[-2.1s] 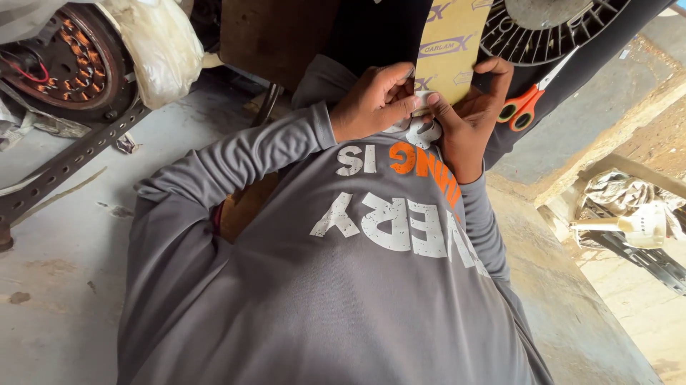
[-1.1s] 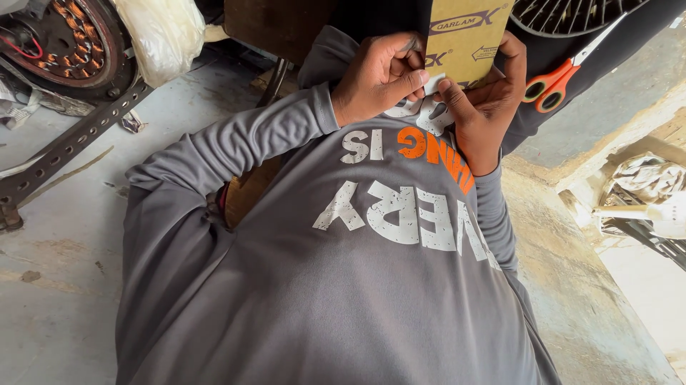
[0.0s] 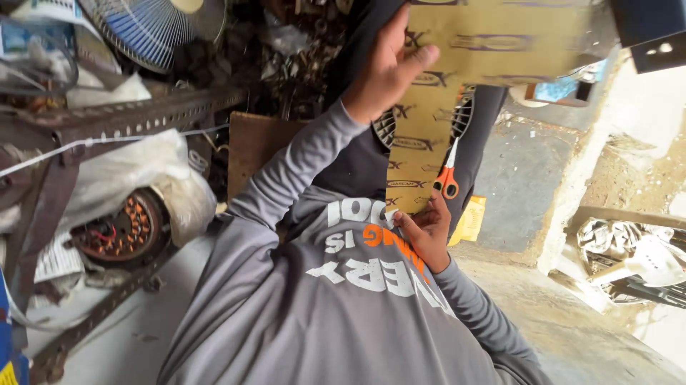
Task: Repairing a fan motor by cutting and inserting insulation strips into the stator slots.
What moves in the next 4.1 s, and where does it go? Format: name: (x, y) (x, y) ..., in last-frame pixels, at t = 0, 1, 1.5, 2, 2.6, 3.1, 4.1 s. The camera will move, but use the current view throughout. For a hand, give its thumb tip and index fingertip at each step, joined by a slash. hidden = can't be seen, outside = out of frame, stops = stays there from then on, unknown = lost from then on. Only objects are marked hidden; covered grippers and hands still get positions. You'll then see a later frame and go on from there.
yellow printed insulation sheet: (434, 96) (438, 159) (436, 169) (432, 173) (433, 176) (433, 176) (439, 162)
orange-handled scissors: (448, 171) (448, 171) (448, 171) (448, 171) (448, 171) (448, 171) (431, 264)
left hand: (437, 57)/(441, 3) (405, 196)/(402, 199) (402, 201)/(401, 210) (405, 206)/(401, 210) (397, 193)/(400, 213) (412, 208)/(390, 218) (415, 204)/(399, 218)
right hand: (398, 214)/(410, 192) (416, 201)/(437, 181) (418, 205)/(437, 184) (416, 207)/(436, 185) (416, 206)/(438, 185) (445, 204)/(461, 180) (437, 278)/(418, 240)

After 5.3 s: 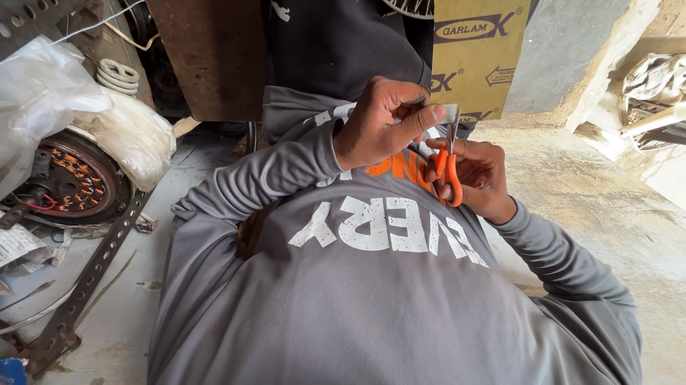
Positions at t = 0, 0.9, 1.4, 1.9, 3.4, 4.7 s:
yellow printed insulation sheet: (477, 56) (472, 59) (472, 54) (471, 47) (471, 14) outside
orange-handled scissors: (449, 160) (445, 155) (442, 151) (443, 150) (436, 137) (441, 125)
small white insulation piece: (448, 113) (445, 111) (441, 109) (443, 89) (440, 83) (445, 52)
left hand: (441, 114)/(414, 134) (437, 112)/(416, 132) (436, 111)/(410, 133) (439, 89)/(420, 103) (434, 86)/(426, 105) (443, 53)/(421, 71)
right hand: (438, 189)/(429, 141) (436, 185)/(432, 142) (435, 178)/(431, 141) (436, 179)/(433, 140) (431, 178)/(427, 141) (439, 163)/(435, 131)

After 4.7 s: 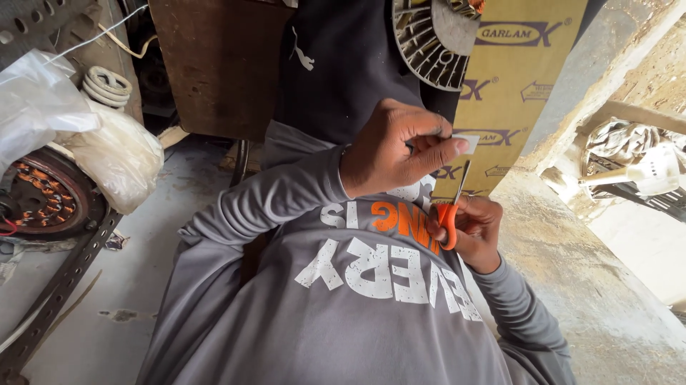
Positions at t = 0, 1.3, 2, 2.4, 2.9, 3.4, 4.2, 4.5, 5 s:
yellow printed insulation sheet: (509, 80) (502, 96) (493, 101) (490, 94) (489, 88) (495, 65) (504, 54) (495, 58) (484, 63)
orange-handled scissors: (452, 209) (449, 209) (455, 198) (449, 194) (450, 191) (450, 190) (456, 191) (450, 189) (442, 192)
small white insulation piece: (466, 144) (462, 142) (457, 145) (453, 144) (452, 145) (458, 120) (462, 118) (458, 115) (449, 116)
left hand: (466, 147)/(439, 153) (457, 143)/(445, 159) (451, 146)/(431, 165) (447, 144)/(432, 163) (446, 145)/(430, 164) (456, 118)/(444, 126) (462, 123)/(437, 127) (454, 115)/(442, 131) (445, 115)/(443, 129)
right hand: (437, 227)/(437, 196) (434, 232)/(435, 195) (438, 222)/(483, 143) (431, 215)/(474, 144) (428, 211)/(463, 148) (432, 212)/(448, 168) (437, 216)/(450, 171) (432, 210)/(465, 146) (422, 203)/(447, 147)

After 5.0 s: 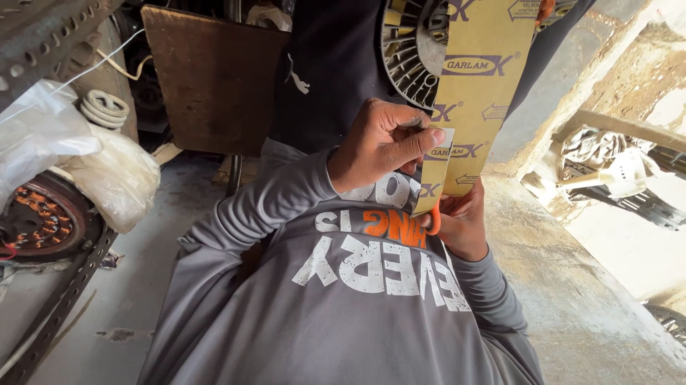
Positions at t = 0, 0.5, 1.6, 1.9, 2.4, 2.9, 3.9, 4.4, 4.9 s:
yellow printed insulation sheet: (475, 86) (478, 91) (479, 89) (482, 82) (495, 52) (495, 39) (478, 55) (477, 44) (483, 39)
orange-handled scissors: (437, 205) (447, 219) (449, 183) (446, 182) (447, 177) (447, 177) (446, 178) (445, 170) (447, 157)
small white insulation piece: (445, 137) (443, 138) (444, 139) (447, 137) (457, 107) (456, 105) (451, 104) stops
left hand: (441, 136)/(439, 148) (440, 137)/(436, 147) (442, 138)/(426, 156) (442, 135)/(437, 147) (455, 109)/(453, 111) (455, 106)/(449, 111) (448, 101)/(431, 125) (444, 100)/(425, 128) (445, 100)/(432, 120)
right hand: (419, 217)/(441, 162) (442, 253)/(450, 171) (438, 207)/(434, 175) (432, 206)/(435, 177) (433, 203)/(436, 176) (433, 204)/(434, 176) (434, 197)/(431, 169) (431, 189)/(433, 160) (436, 182)/(436, 153)

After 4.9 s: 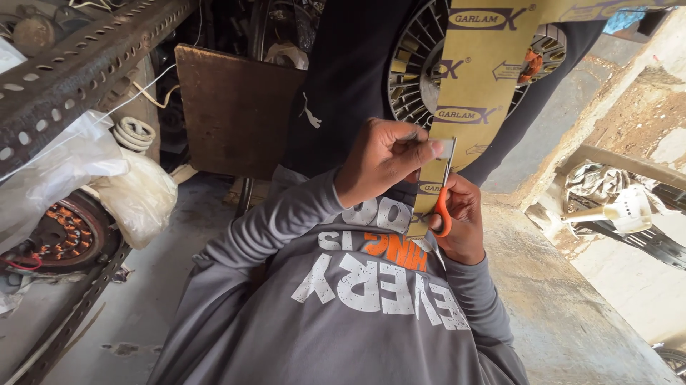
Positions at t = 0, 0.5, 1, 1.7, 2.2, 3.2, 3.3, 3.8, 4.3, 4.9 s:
yellow printed insulation sheet: (474, 96) (481, 95) (474, 101) (471, 110) (466, 108) (474, 120) (463, 110) (503, 114) (608, 298) (546, 222)
orange-handled scissors: (443, 195) (442, 200) (441, 204) (447, 196) (444, 186) (521, 140) (522, 136) (557, 172) (537, 369) (509, 243)
small white insulation piece: (444, 149) (451, 146) (449, 145) (447, 147) (441, 144) (435, 162) (421, 161) hidden hidden hidden
left hand: (439, 147)/(428, 163) (448, 147)/(438, 154) (445, 147)/(442, 152) (441, 149)/(433, 160) (437, 144)/(422, 160) (431, 164)/(422, 160) (415, 170)/(412, 162) (382, 211)/(381, 198) (432, 277)/(434, 272) (440, 207)/(446, 207)
right hand: (431, 218)/(433, 189) (430, 228)/(428, 196) (431, 230)/(426, 198) (435, 222)/(429, 191) (433, 210)/(438, 187) (465, 159)/(499, 128) (468, 151)/(504, 122) (512, 163)/(565, 144) (506, 242)/(565, 245) (482, 242)/(509, 215)

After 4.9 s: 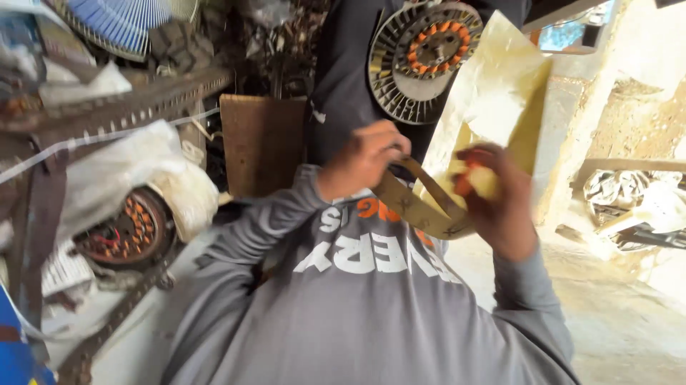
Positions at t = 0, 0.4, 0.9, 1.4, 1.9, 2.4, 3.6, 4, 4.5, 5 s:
yellow printed insulation sheet: (482, 144) (526, 191) (463, 159) (447, 142) (457, 142) (457, 148) (449, 148) stops
orange-handled scissors: (467, 176) (624, 218) (402, 118) (394, 127) (412, 118) (408, 121) (389, 141) stops
small white insulation piece: hidden hidden hidden (362, 140) (375, 131) stops
left hand: (398, 154)/(402, 151) (545, 178)/(568, 180) (356, 110)/(360, 109) (365, 141)/(360, 122) (373, 130)/(375, 130) (373, 128)/(375, 127) (377, 133)/(378, 132) (381, 133)/(370, 124) (379, 132)/(365, 119) (377, 132)/(365, 118)
right hand: (449, 185)/(455, 150) (605, 238)/(597, 197) (400, 131)/(410, 98) (384, 137)/(391, 119) (396, 127)/(411, 108) (396, 123)/(413, 110) (378, 138)/(394, 123) (379, 145)/(393, 128) (381, 141)/(392, 127) (380, 138)/(393, 125)

